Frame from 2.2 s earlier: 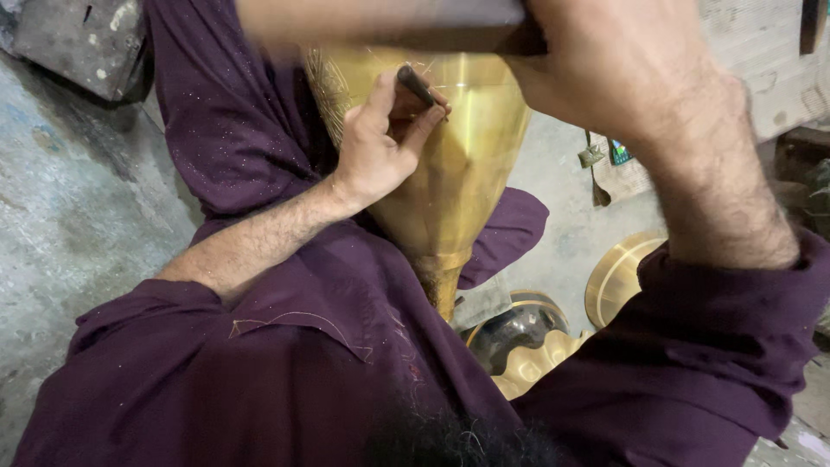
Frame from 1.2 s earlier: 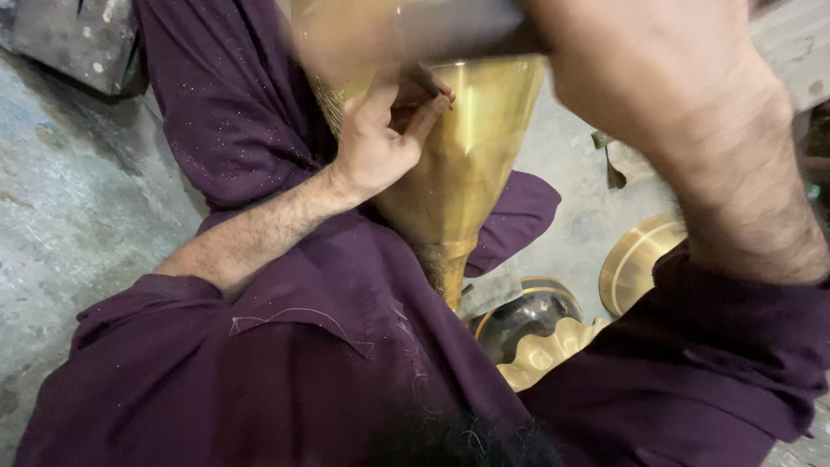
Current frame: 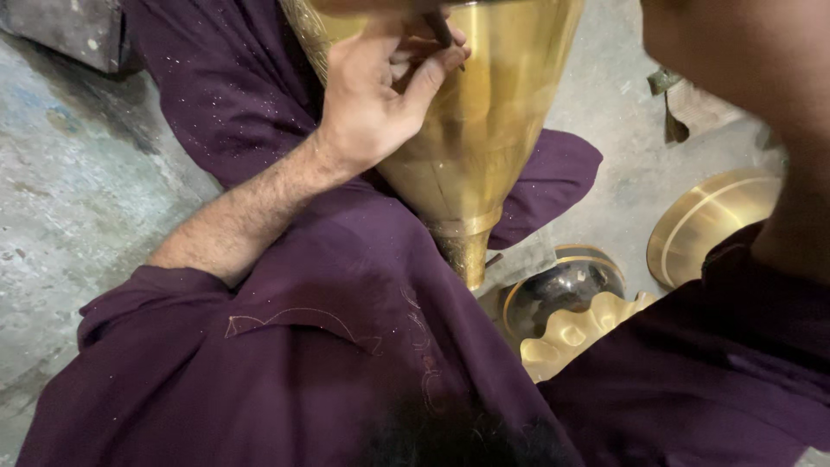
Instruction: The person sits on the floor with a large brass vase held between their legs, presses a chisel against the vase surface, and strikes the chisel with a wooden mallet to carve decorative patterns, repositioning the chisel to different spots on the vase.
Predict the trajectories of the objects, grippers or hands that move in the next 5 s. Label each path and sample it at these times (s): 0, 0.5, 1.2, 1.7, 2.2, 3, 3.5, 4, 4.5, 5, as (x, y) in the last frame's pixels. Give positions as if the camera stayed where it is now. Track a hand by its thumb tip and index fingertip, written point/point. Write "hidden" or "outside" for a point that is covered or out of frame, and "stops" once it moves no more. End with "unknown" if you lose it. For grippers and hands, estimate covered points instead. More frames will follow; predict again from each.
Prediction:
dark metal chisel: (442, 31) (473, 30) (532, 24) (557, 45) (566, 58) (582, 72) (594, 74) (611, 80) (601, 91) (599, 103)
wooden mallet: (389, 4) (543, 25) (763, 54) (757, 86) (668, 78) (777, 100) (804, 110) (783, 124) (687, 117) (684, 144)
left hand: (452, 55)/(441, 21) (467, 55)/(465, 33) (495, 61)/outside (521, 76)/(571, 24) (533, 82)/(597, 38) (544, 95)/(606, 58) (554, 96)/(615, 62) (569, 99)/(642, 68) (564, 109)/(635, 81) (561, 116)/(635, 95)
right hand: outside/(660, 9) (674, 29)/(680, 35) (706, 79)/(717, 63) (691, 107)/(724, 79) (702, 108)/(746, 71) (698, 111)/(733, 83) (717, 118)/(758, 89) (709, 146)/(748, 112) (713, 138)/(765, 112) (710, 155)/(750, 134)

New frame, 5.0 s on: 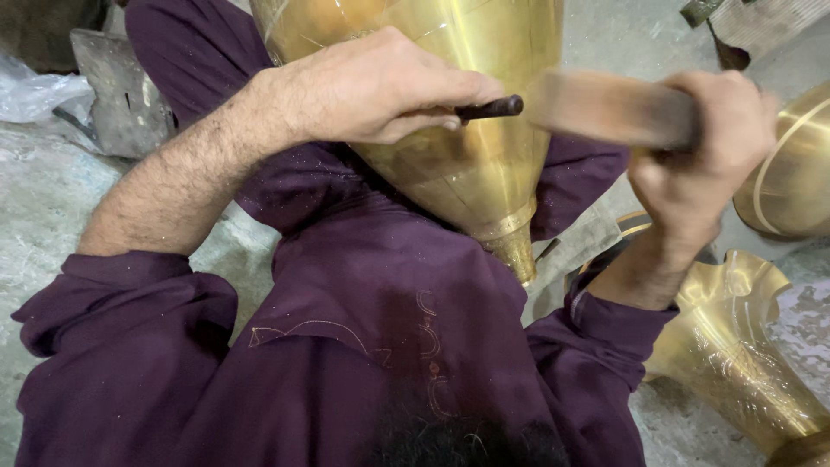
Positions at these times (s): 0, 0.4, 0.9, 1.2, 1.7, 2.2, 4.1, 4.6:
dark metal chisel: (486, 110) (482, 114) (479, 136) (475, 157) (450, 200) (445, 225) hidden hidden
wooden mallet: (620, 110) (593, 112) (594, 147) (701, 206) (591, 244) (517, 237) (552, 200) (548, 208)
left hand: (460, 129)/(513, 96) (458, 137)/(506, 103) (449, 151)/(497, 127) (441, 172)/(490, 155) (410, 191)/(460, 200) (412, 212)/(452, 224) unknown
right hand: (651, 113)/(679, 85) (626, 120)/(653, 96) (619, 151)/(640, 131) (597, 170)/(634, 149) (545, 208)/(557, 207) (520, 223)/(541, 226) (561, 241)/(577, 220) (572, 250)/(585, 232)

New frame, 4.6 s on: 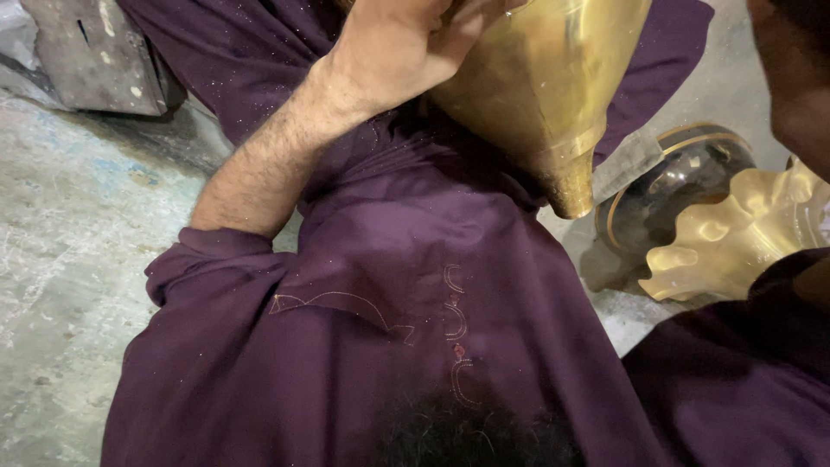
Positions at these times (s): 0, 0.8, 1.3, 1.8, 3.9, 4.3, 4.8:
dark metal chisel: hidden (525, 1) (576, 7) (583, 23) hidden outside outside
wooden mallet: (704, 29) (712, 41) (747, 76) (760, 65) (733, 50) (671, 13) (816, 57)
large engraved brass vase: (532, 58) (532, 58) (532, 58) (532, 58) outside outside outside
left hand: (490, 12)/outside (495, 29)/(501, 11) (530, 29)/outside (514, 35)/(595, 11) outside outside outside
right hand: (738, 88)/(768, 55) (705, 111)/(750, 69) (696, 126)/(756, 80) (674, 118)/(764, 75) (625, 113)/(664, 89) (631, 68)/(684, 56) (657, 9)/(733, 2)

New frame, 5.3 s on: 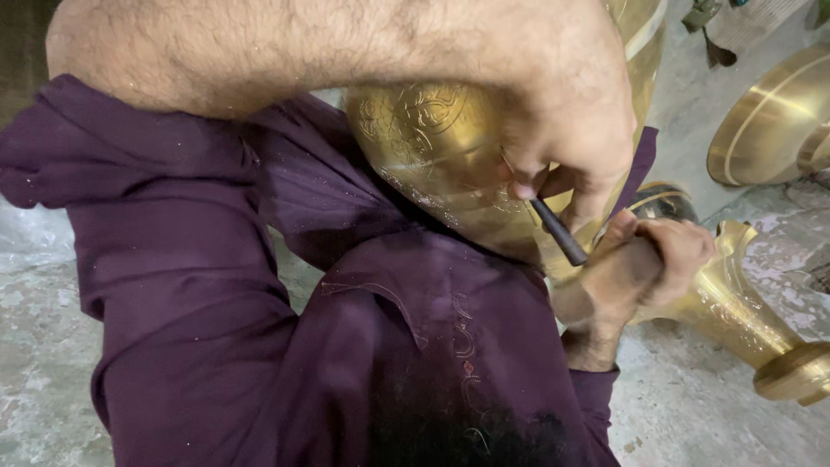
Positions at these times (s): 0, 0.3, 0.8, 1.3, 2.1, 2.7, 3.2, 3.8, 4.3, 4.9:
dark metal chisel: (552, 226) (567, 216) (578, 194) (583, 174) (596, 151) (603, 130) (623, 122) (668, 145) (675, 139) (693, 127)
wooden mallet: (607, 282) (698, 307) (737, 278) (745, 252) (715, 159) (824, 183) outside outside outside outside
left hand: (513, 195)/(565, 237) (518, 191)/(574, 234) (527, 184)/(589, 205) (532, 177)/(597, 180) (546, 163)/(617, 144) (549, 151)/(627, 105) (562, 152)/(652, 88) (586, 179)/(719, 106) (586, 187)/(718, 116) (602, 166)/(750, 93)
right hand: (626, 213)/(657, 231) (645, 211)/(683, 225) (643, 205)/(697, 208) (656, 196)/(698, 194) (704, 184)/(745, 174) (758, 170)/(798, 157) (814, 165)/outside outside outside outside

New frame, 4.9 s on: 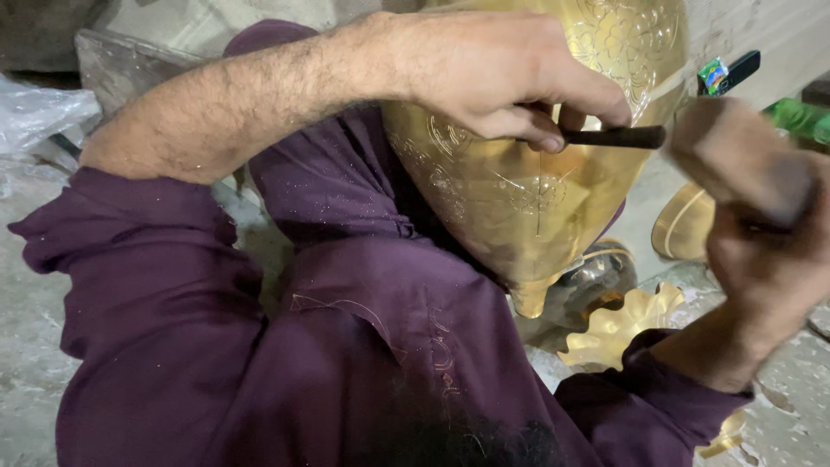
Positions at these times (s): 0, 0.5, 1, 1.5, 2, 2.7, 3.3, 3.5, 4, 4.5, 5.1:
dark metal chisel: (607, 137) (604, 133) (610, 124) (631, 103) (646, 87) (670, 65) (688, 40) (672, 41) (651, 31) (627, 20) (616, 3)
wooden mallet: (742, 162) (781, 170) (809, 176) outside outside outside outside outside outside hidden hidden
left hand: (558, 153)/(634, 124) (556, 153)/(634, 118) (565, 146)/(637, 113) (583, 132)/(665, 89) (594, 120)/(678, 70) (614, 99)/(695, 39) (626, 94)/(697, 20) (614, 89)/(685, 13) (598, 64)/outside (590, 63)/outside (589, 58)/outside
right hand: (745, 193)/(773, 180) (755, 184)/(776, 172) (775, 178)/(794, 165) (810, 172)/(827, 161) outside outside outside outside outside outside outside

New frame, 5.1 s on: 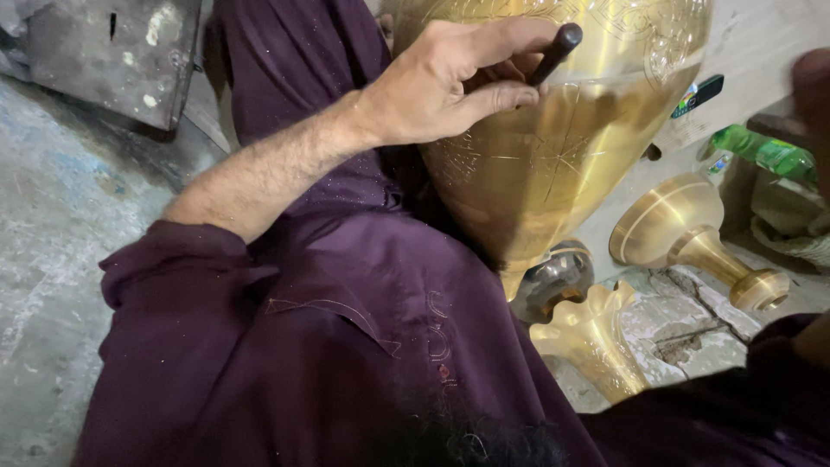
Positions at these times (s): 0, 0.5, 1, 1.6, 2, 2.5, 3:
dark metal chisel: (552, 56) (497, 58) (556, 85) (572, 181) (594, 166) (604, 125) (598, 99)
wooden mallet: hidden (721, 30) (737, 93) (677, 296) (708, 276) (734, 219) (707, 133)
left hand: (530, 97)/(552, 37) (503, 103)/(505, 54) (523, 109)/(562, 65) (536, 142)/(572, 179) (556, 138)/(583, 156) (555, 118)/(616, 119) (550, 107)/(607, 82)
right hand: (742, 123)/(778, 112) (729, 122)/(769, 112) (702, 153)/(742, 152) (634, 226)/(669, 234) (665, 215)/(721, 235) (708, 211)/(717, 202) (722, 188)/(715, 193)

